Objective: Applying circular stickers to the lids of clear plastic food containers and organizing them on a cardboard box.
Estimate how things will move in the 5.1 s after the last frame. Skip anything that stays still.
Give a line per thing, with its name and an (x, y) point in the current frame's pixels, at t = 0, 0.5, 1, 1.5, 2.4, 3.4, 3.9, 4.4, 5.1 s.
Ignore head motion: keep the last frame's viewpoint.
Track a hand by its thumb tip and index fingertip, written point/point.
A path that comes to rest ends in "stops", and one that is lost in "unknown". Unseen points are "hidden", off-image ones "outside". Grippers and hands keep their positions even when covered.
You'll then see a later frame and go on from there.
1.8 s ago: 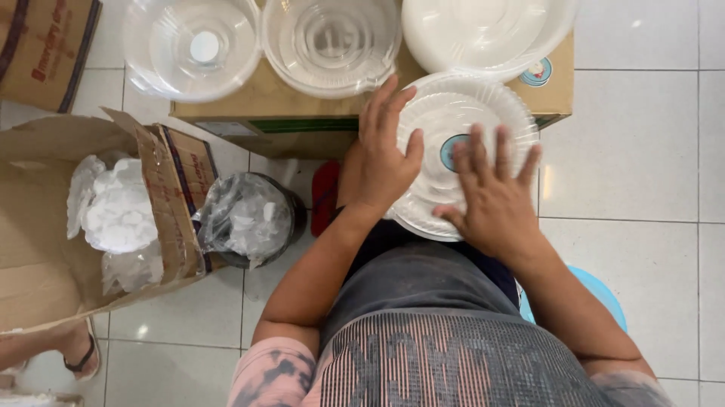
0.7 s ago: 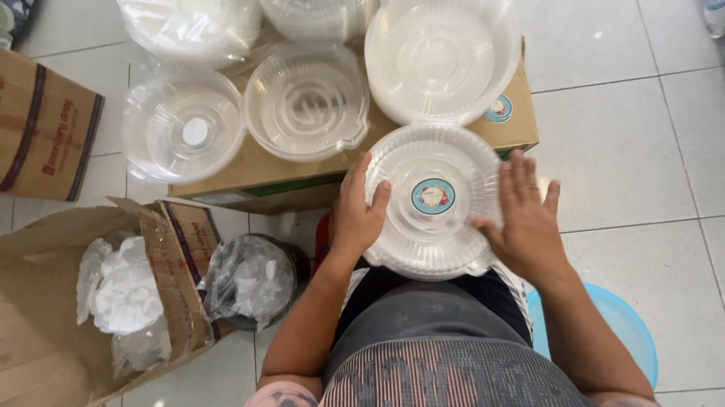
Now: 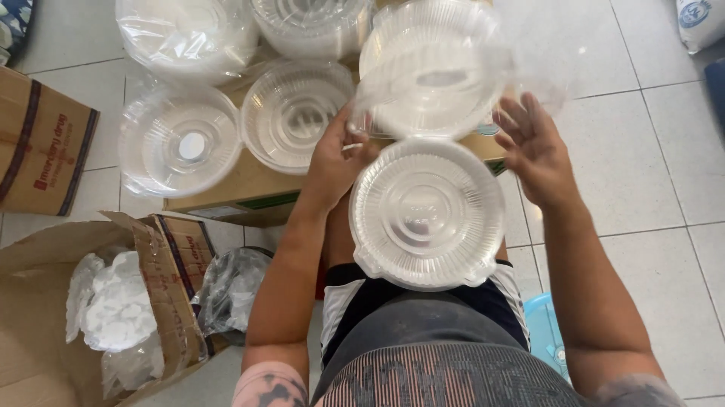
clear hinged plastic container with sticker: (436, 90) (433, 93) (138, 202) (111, 235) (225, 134) (246, 121) stops
round blue sticker: hidden hidden hidden hidden hidden (495, 123) (497, 121) (502, 137) (473, 175)
left hand: (371, 142)/(353, 106) (374, 100)/(389, 107) (123, 204)/(130, 207) (90, 270)/(103, 268) (256, 154)/(205, 167) (435, 174)/(434, 135) (429, 172)/(433, 132) (480, 173)/(475, 144) (472, 198)/(477, 188)
right hand: (509, 153)/(524, 100) (446, 147)/(462, 92) (450, 159)/(440, 124) (450, 166)/(443, 132) (443, 176)/(440, 134) (522, 118)/(526, 104) (486, 132)/(503, 113) (512, 131)/(516, 133) (474, 195)/(472, 189)

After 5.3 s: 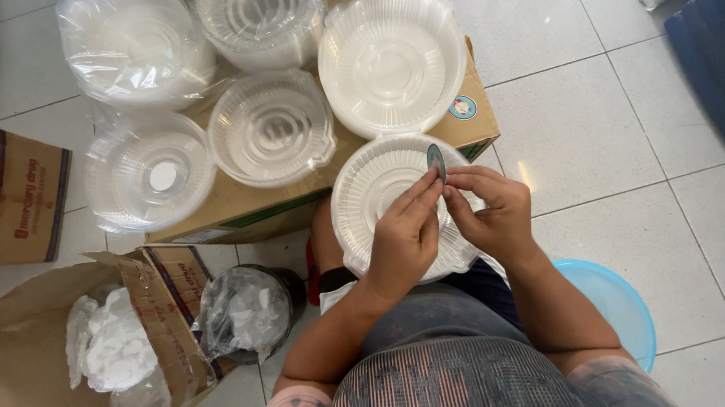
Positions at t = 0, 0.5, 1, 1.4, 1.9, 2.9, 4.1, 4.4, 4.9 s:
round blue sticker: (436, 164) (434, 161) (431, 163) (419, 163) (425, 164) (430, 168) (420, 167) (418, 169) (420, 173)
left hand: (434, 201)/(445, 179) (436, 194)/(442, 174) (432, 187)/(433, 182) (426, 185)/(429, 181) (425, 186)/(426, 181) (426, 188)/(427, 182) (418, 184)/(419, 182) (419, 185)/(416, 185) (416, 189)/(413, 187)
right hand: (441, 185)/(439, 181) (446, 178)/(440, 177) (440, 182)/(437, 186) (440, 177)/(432, 181) (434, 179)/(433, 185) (433, 182)/(434, 186) (429, 179)/(426, 186) stops

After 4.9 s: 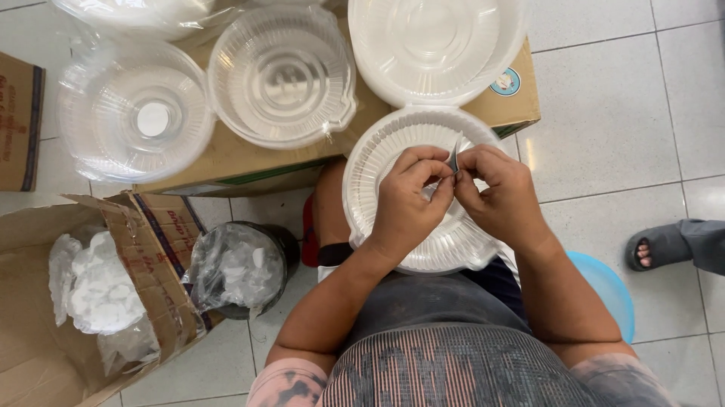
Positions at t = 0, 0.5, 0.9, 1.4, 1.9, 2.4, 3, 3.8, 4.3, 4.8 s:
left hand: (449, 175)/(447, 173) (448, 175)/(451, 168) (451, 174)/(453, 169) (442, 171)/(441, 165) (446, 175)/(443, 171) (441, 176)/(441, 171) (441, 177)/(442, 178) (439, 179)/(435, 182) (448, 181)/(445, 174) (448, 175)/(450, 168)

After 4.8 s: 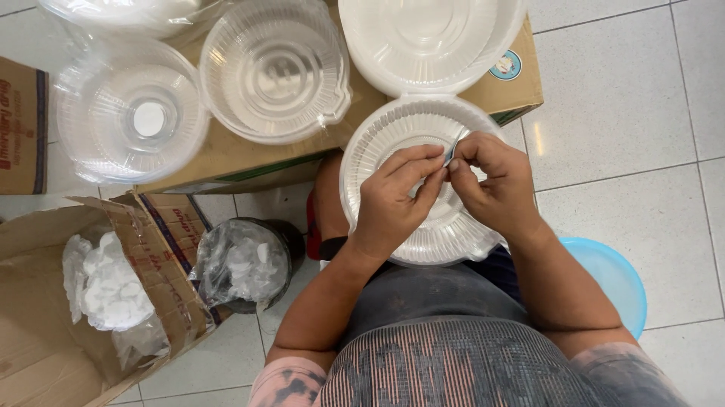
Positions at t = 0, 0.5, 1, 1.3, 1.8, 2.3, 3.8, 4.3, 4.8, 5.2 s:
round blue sticker: (453, 147) (440, 157) (440, 154) (447, 151) (431, 146) (436, 155) (423, 148) (441, 156) (442, 157) (444, 148)
left hand: (442, 167)/(444, 160) (430, 170)/(431, 169) (425, 165)/(428, 165) (435, 173)/(441, 163) (434, 173)/(447, 165) (430, 175)/(438, 171) (428, 170)/(435, 167) (435, 169)/(438, 162) (434, 165)/(438, 161) (440, 169)/(435, 164)
right hand: (453, 156)/(453, 167) (436, 166)/(436, 171) (448, 150)/(448, 143) (450, 160)/(447, 161) (452, 157)/(449, 163) (444, 171)/(438, 177) (434, 171)/(429, 173) (444, 161)/(439, 168) stops

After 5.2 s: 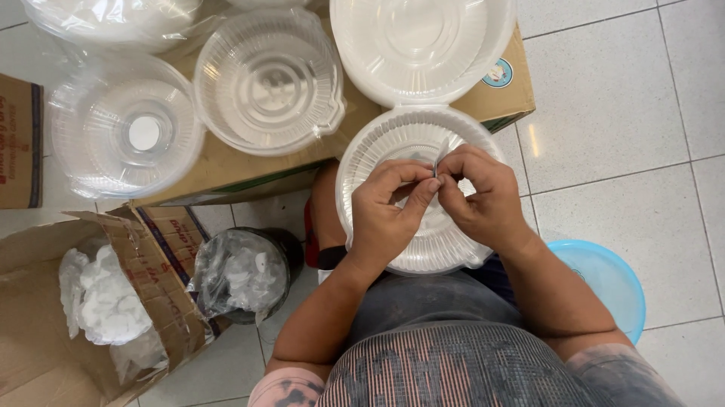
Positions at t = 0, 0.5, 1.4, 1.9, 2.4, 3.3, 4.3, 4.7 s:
round blue sticker: (439, 158) (440, 160) (431, 169) (426, 164) (423, 179) (473, 137) (433, 181) (430, 185)
left hand: (435, 180)/(430, 175) (426, 182)/(425, 183) (405, 178)/(404, 184) (413, 175)/(411, 178) (424, 185)/(430, 148) (224, 283)/(220, 284) (426, 191)/(416, 189) (424, 194)/(415, 192)
right hand: (440, 172)/(438, 178) (437, 174)/(437, 183) (444, 167)/(442, 171) (427, 175)/(432, 177) (450, 171)/(447, 180) (502, 137)/(503, 140) (450, 172)/(452, 162) (447, 177)/(443, 172)

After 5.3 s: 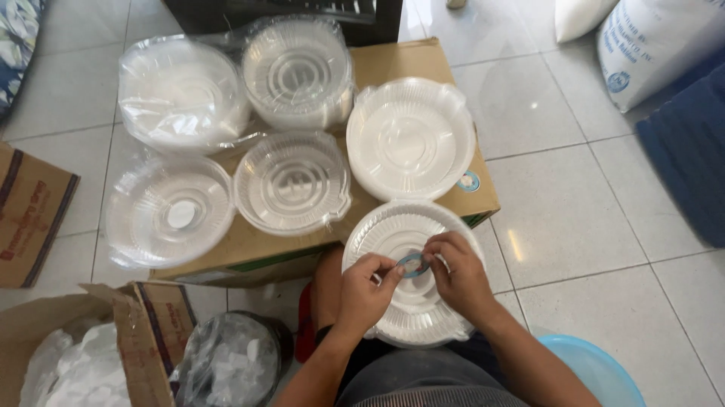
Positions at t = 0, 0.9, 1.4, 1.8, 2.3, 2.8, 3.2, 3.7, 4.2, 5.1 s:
round blue sticker: (412, 265) (415, 269) (459, 239) (461, 237) (415, 268) (475, 233) (460, 239) (454, 244) (488, 244) (513, 234)
clear hinged plastic container without sticker: (411, 201) (411, 201) (411, 201) (411, 201) (411, 201) (411, 201) (411, 201) (409, 203) (419, 193) (426, 189)
left hand: (402, 269)/(399, 272) (403, 272)/(402, 270) (385, 263)/(366, 228) (367, 257)/(352, 230) (371, 256)/(367, 240) (368, 129)/(349, 105) (356, 119)/(348, 100) (362, 107)/(354, 91) (381, 87)/(364, 71) (377, 84)/(366, 75)
right hand: (428, 255)/(426, 255) (429, 259)/(427, 256) (481, 238)/(478, 236) (483, 239)/(481, 232) (437, 264)/(434, 235) (493, 238)/(505, 215) (479, 243)/(486, 224) (474, 247)/(478, 230) (507, 251)/(513, 233) (533, 245)/(542, 229)

